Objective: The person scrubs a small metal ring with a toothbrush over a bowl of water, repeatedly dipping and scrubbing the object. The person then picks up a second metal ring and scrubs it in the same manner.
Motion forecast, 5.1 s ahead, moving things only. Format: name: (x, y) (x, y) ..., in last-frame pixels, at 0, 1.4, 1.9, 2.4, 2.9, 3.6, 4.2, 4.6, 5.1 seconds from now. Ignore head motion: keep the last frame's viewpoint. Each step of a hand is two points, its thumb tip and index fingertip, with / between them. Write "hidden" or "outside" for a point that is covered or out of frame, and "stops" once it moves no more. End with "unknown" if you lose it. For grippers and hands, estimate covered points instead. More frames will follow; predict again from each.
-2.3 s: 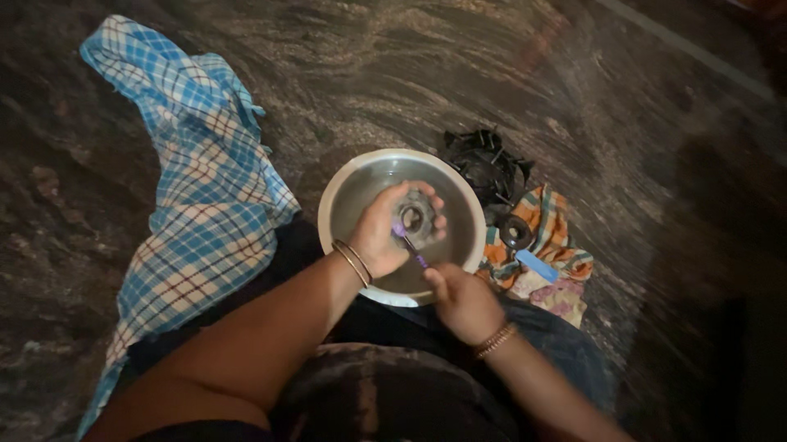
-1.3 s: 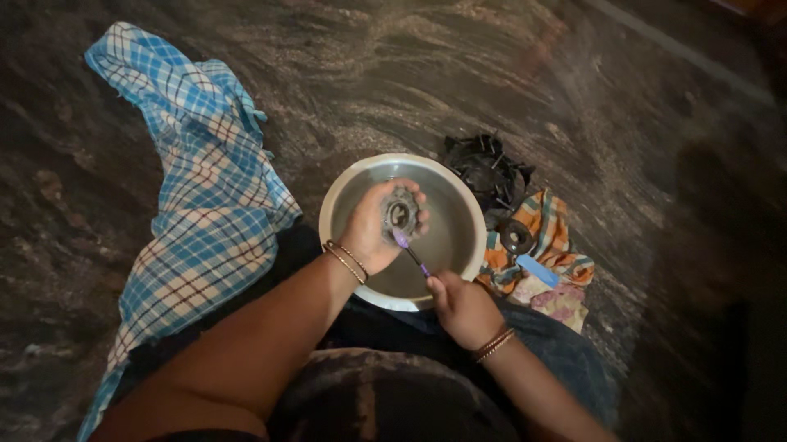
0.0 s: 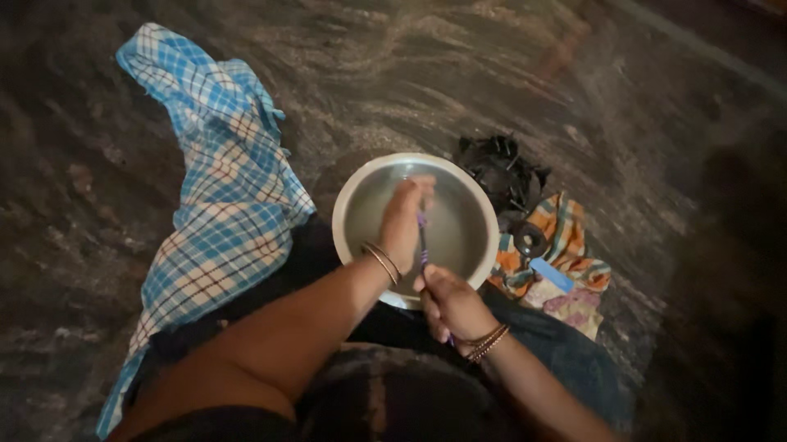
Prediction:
purple and black toothbrush: (425, 265) (434, 265) (428, 267) (437, 269) (433, 256) (434, 262) (434, 257) (425, 270) (472, 245)
left hand: (421, 191)/(435, 188) (426, 192)/(445, 188) (427, 184)/(444, 186) (430, 184)/(453, 192) (424, 182)/(453, 187) (428, 180)/(448, 188) (428, 186)/(447, 191) (417, 180)/(437, 186) (429, 185)/(447, 192)
right hand: (429, 272)/(418, 293) (437, 267)/(424, 289) (430, 275)/(423, 295) (440, 277)/(443, 289) (436, 269)/(427, 288) (436, 271)/(435, 288) (435, 271)/(434, 285) (430, 276)/(429, 290) (478, 260)/(489, 262)

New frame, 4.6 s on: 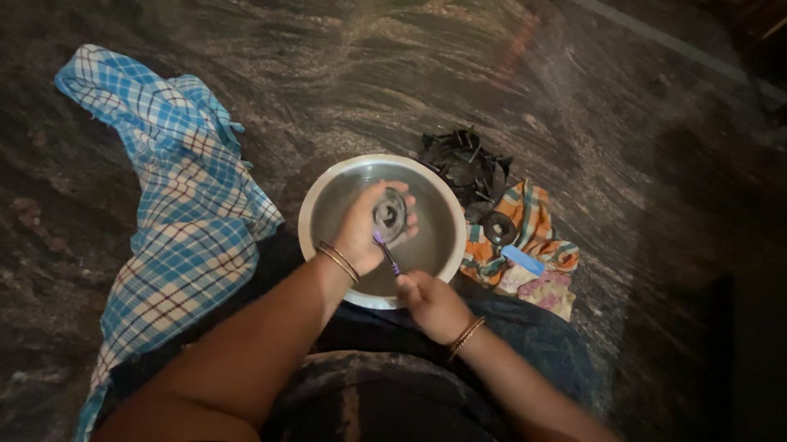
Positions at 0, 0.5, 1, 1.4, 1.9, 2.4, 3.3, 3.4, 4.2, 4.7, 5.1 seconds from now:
grey metal burner ring: (389, 215) (390, 217) (384, 213) (382, 208) (391, 211) (388, 215) (385, 236) (391, 236) (394, 223) stops
purple and black toothbrush: (397, 271) (441, 242) (425, 259) (428, 237) (427, 220) (434, 229) (434, 204) (414, 210) (424, 193) (430, 196) (440, 196)
left hand: (379, 182)/(400, 186) (391, 186)/(410, 191) (382, 180)/(398, 183) (374, 175)/(398, 178) (377, 169)/(404, 173) (386, 180)/(415, 190) (404, 200)/(424, 224) (408, 200)/(424, 224) (408, 189)/(425, 207) (408, 182)/(423, 201) (407, 179)/(425, 197)
right hand: (402, 277)/(404, 290) (447, 255)/(459, 256) (428, 264)/(439, 280) (432, 244)/(433, 258) (431, 233)/(440, 243) (435, 234)/(446, 241) (431, 212)/(443, 200) (422, 214)/(435, 203) (430, 194)/(444, 184) (428, 197)/(445, 192) (439, 200)/(457, 195)

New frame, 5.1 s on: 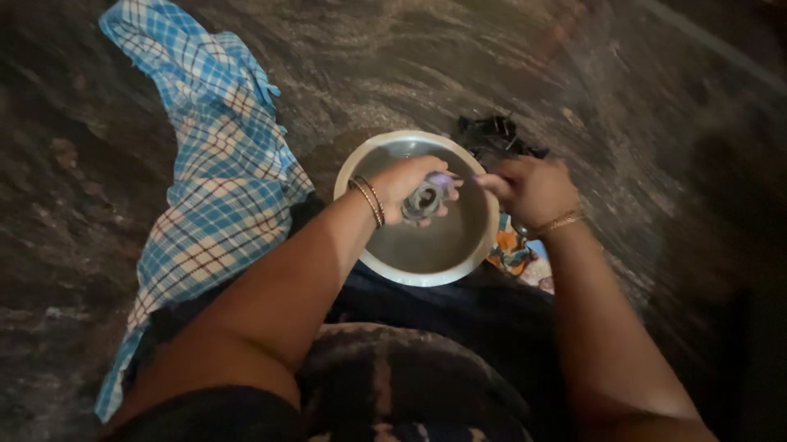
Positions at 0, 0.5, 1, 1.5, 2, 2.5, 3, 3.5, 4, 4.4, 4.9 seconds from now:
grey metal burner ring: (424, 199) (422, 196) (428, 197) (425, 200) (424, 195) (425, 168) (427, 184) (427, 189) (424, 200) (412, 189) (413, 191)
purple and black toothbrush: (476, 179) (463, 183) (467, 184) (469, 186) (487, 191) (458, 204) (462, 203) (457, 205) (456, 211) (441, 219) (440, 217)
left hand: (445, 159)/(460, 179) (439, 158)/(461, 176) (442, 158)/(464, 178) (441, 162)/(463, 181) (440, 157)/(463, 174) (423, 127)/(446, 126) (428, 144)/(448, 148) (425, 148)/(444, 152) (423, 159)/(448, 167) (403, 148)/(435, 155) (410, 153)/(435, 160)
right hand: (475, 183)/(492, 180) (467, 188)/(480, 185) (474, 190)/(484, 189) (472, 191)/(485, 189) (479, 194)/(490, 199) (461, 206)/(462, 225) (459, 211)/(467, 229) (459, 213)/(471, 232) (457, 216)/(467, 233) (445, 234)/(438, 211) (445, 232)/(442, 212)

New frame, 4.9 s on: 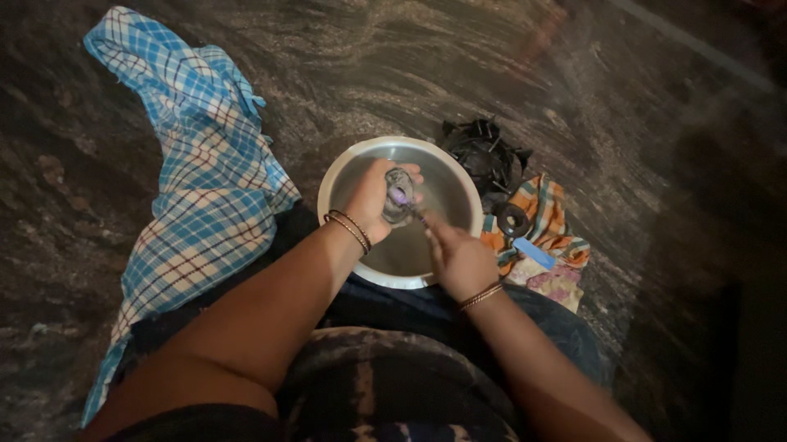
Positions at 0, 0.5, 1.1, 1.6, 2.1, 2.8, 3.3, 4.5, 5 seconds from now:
purple and black toothbrush: (427, 221) (429, 221) (424, 225) (440, 216) (443, 215) (421, 239) (424, 239) (410, 240) (409, 245)
left hand: (394, 159)/(419, 165) (396, 161)/(419, 166) (396, 162)/(419, 164) (398, 163)/(421, 166) (403, 163)/(426, 167) (395, 144)/(408, 143) (397, 154)/(409, 149) (393, 163)/(418, 161) (399, 165)/(419, 166)
right hand: (432, 236)/(429, 216) (433, 236)/(430, 213) (430, 238)/(427, 216) (439, 233)/(435, 208) (441, 229)/(437, 205) (418, 244)/(408, 242) (418, 238)/(409, 247) (407, 244)/(398, 258) (406, 248)/(405, 261)

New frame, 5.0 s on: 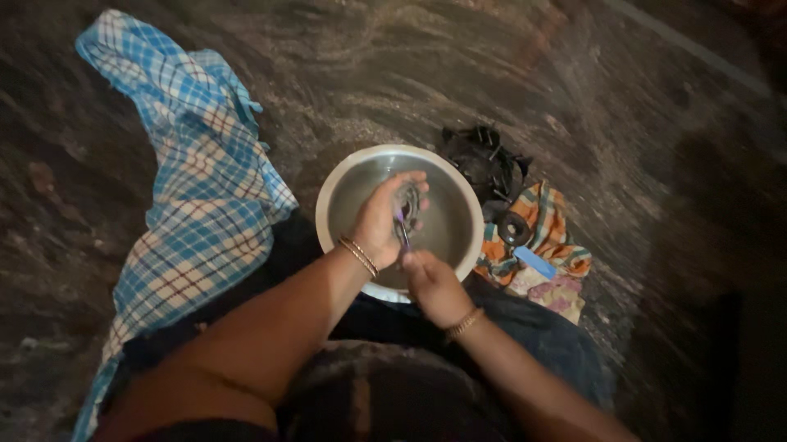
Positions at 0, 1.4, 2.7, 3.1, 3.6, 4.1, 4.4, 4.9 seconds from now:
grey metal burner ring: (407, 210) (390, 234) (416, 248) (414, 242) (419, 242) (414, 238) stops
purple and black toothbrush: (408, 253) (439, 242) (459, 239) (465, 240) (462, 237) (469, 231) stops
left hand: (398, 172)/(419, 173) (380, 198)/(404, 207) (416, 208)/(443, 226) (417, 206)/(444, 224) (421, 206)/(448, 225) (419, 203)/(446, 223) stops
right hand: (405, 255)/(404, 269) (450, 254)/(449, 238) (467, 245)/(472, 242) (471, 248)/(477, 246) (470, 240)/(475, 235) (466, 235)/(473, 232) (469, 232)/(477, 226) (464, 235)/(472, 231)

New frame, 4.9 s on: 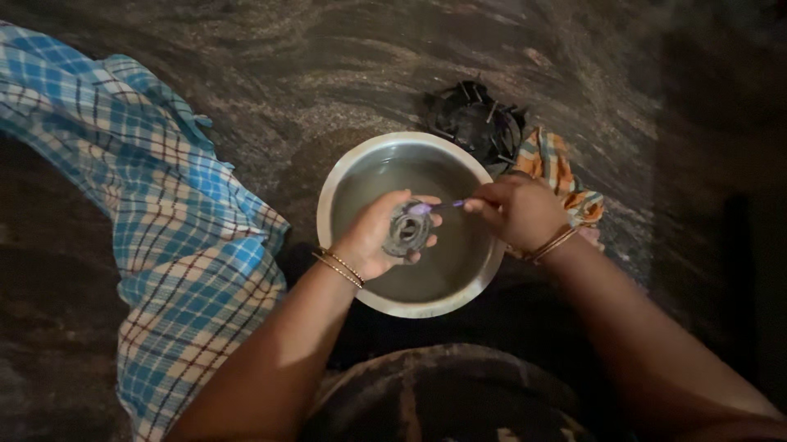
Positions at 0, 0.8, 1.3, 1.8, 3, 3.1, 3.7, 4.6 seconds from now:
purple and black toothbrush: (462, 203) (454, 211) (458, 209) (462, 212) (446, 220) (435, 240) (442, 225) (441, 216)
left hand: (402, 190)/(433, 202) (399, 189)/(431, 200) (400, 192)/(432, 203) (400, 190)/(432, 200) (392, 192)/(416, 196) (391, 190)/(415, 194) (390, 191)/(414, 193) (384, 186)/(415, 190)
right hand: (462, 210)/(469, 202) (461, 217)/(470, 209) (462, 218)/(470, 214) (467, 222)/(472, 217) (451, 234)/(463, 234) (447, 246)/(456, 239) (448, 240)/(462, 240) (453, 227)/(467, 225)

